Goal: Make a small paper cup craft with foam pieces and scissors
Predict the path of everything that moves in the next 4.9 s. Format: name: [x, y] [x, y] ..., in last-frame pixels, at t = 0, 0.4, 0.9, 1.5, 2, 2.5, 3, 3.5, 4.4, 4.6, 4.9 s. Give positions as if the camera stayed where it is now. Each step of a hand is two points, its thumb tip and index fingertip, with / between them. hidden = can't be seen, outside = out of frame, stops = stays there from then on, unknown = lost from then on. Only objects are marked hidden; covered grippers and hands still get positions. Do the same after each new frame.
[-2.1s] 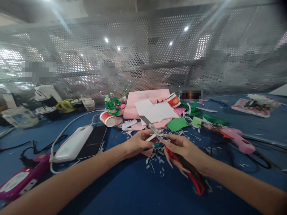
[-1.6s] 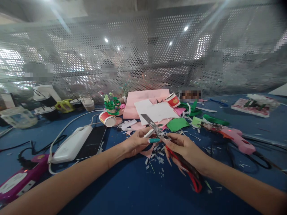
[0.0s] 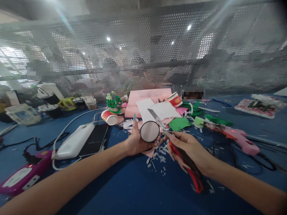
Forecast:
round white paper cup base with black rim: [150, 131] [149, 129] [148, 131] [153, 137] [151, 134] [154, 137] [154, 138] [151, 135] stops
left hand: [135, 118]/[159, 129] [153, 133]/[157, 125] [139, 123]/[155, 128] [151, 136]/[161, 143] [148, 129]/[159, 136] [149, 135]/[157, 142] [152, 136]/[157, 143] [146, 130]/[155, 140] [146, 132]/[157, 140] [142, 130]/[157, 139] [143, 128]/[157, 138]
right hand: [167, 135]/[169, 144] [165, 138]/[163, 142] [166, 139]/[164, 143] [165, 141]/[163, 144] [165, 140]/[165, 145] [165, 142]/[165, 146] stops

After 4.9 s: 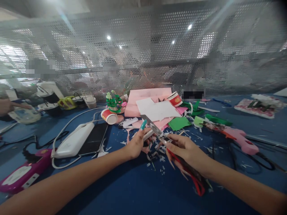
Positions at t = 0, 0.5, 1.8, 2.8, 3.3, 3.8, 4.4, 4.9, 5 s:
red and black scissors: [173, 152] [173, 155] [179, 140] [181, 137] [180, 141] [179, 137] [178, 136] [181, 137] [178, 143]
round white paper cup base with black rim: [149, 134] [153, 135] [146, 128] [155, 137] [156, 134] [156, 136] [156, 133] [148, 129] [148, 129]
left hand: [142, 127]/[156, 138] [152, 132]/[157, 143] [138, 117]/[156, 123] [150, 125]/[162, 129] [151, 145]/[158, 118] [154, 142]/[158, 130] [149, 124]/[166, 130] [144, 120]/[159, 123] [142, 118]/[158, 124]
right hand: [163, 142]/[162, 146] [161, 146]/[161, 149] [171, 128]/[173, 134] [168, 132]/[173, 132] [165, 136]/[169, 127] [165, 140]/[172, 125] [166, 138]/[169, 130] [171, 129]/[173, 133] [169, 131]/[171, 139]

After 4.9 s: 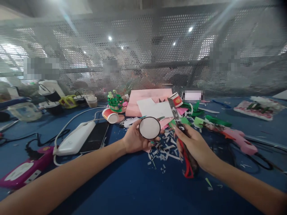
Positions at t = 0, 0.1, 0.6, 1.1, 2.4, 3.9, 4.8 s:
red and black scissors: [181, 136] [179, 142] [179, 153] [180, 153] [183, 153] [180, 153] [178, 154]
round white paper cup base with black rim: [149, 128] [149, 128] [150, 128] [151, 129] [155, 135] [153, 132] [158, 134]
left hand: [145, 119]/[160, 122] [143, 117]/[159, 123] [140, 116]/[158, 126] [144, 119]/[160, 126] [149, 130]/[162, 136] [152, 126]/[157, 128] [157, 131]/[162, 138]
right hand: [172, 127]/[173, 133] [170, 130]/[172, 138] [168, 135]/[168, 146] [168, 134]/[169, 145] [168, 135]/[169, 148] [166, 136]/[169, 149] [165, 139]/[170, 148]

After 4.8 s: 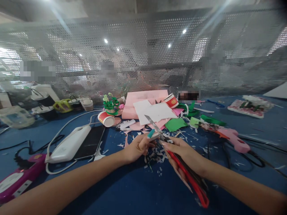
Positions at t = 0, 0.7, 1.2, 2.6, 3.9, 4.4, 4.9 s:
left hand: [152, 134]/[158, 141] [143, 129]/[157, 136] [144, 130]/[155, 136] [151, 137]/[160, 142] [144, 133]/[154, 137] [149, 134]/[155, 141] [147, 133]/[154, 137]

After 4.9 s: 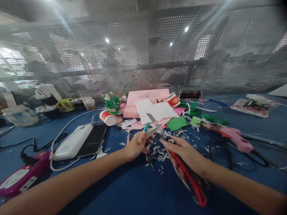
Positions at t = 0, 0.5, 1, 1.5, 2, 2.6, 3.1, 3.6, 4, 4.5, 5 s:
red and black scissors: [175, 155] [174, 157] [174, 156] [173, 157] [172, 156] [179, 150] [186, 119] [186, 115] [174, 135] [174, 139] [174, 138]
round white paper cup base with black rim: [151, 133] [155, 135] [154, 133] [154, 136] [151, 132] [146, 129] [143, 125] [142, 125] [155, 139] [157, 137] [157, 136]
left hand: [148, 131]/[155, 136] [155, 136]/[153, 144] [155, 135]/[154, 143] [156, 136]/[153, 143] [153, 132]/[154, 141] [138, 119]/[155, 126] [138, 117]/[155, 123] [144, 123]/[151, 123] [155, 132]/[154, 135] [149, 129]/[150, 134] [146, 124]/[143, 132]
right hand: [160, 140]/[167, 149] [160, 142]/[165, 150] [160, 142]/[166, 150] [159, 143]/[163, 151] [158, 144]/[163, 151] [167, 132]/[173, 144] [182, 117]/[181, 114] [177, 119]/[181, 113] [162, 136]/[164, 128] [159, 138]/[164, 135] [160, 137]/[166, 133]

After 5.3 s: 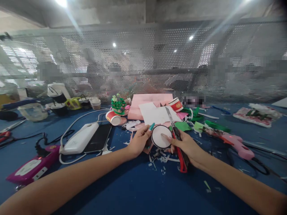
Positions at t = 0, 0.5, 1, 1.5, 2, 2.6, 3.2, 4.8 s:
red and black scissors: [177, 140] [177, 140] [178, 135] [192, 126] [196, 125] [198, 125] [185, 130] hidden
round white paper cup base with black rim: [161, 137] [160, 142] [163, 140] [162, 139] [159, 136] [152, 127] [151, 127] [144, 124]
left hand: [155, 129]/[154, 133] [153, 128]/[150, 134] [163, 147]/[160, 127] [162, 149]/[162, 127] [160, 148]/[161, 125] [156, 136]/[150, 119] [155, 136]/[148, 118] [149, 131]/[141, 115]
right hand: [165, 138]/[169, 134] [162, 142]/[170, 137] [165, 138]/[172, 132] [192, 115]/[185, 125] [194, 119]/[187, 129] [196, 119]/[189, 129] [182, 134]/[180, 133] [156, 106]/[163, 100]

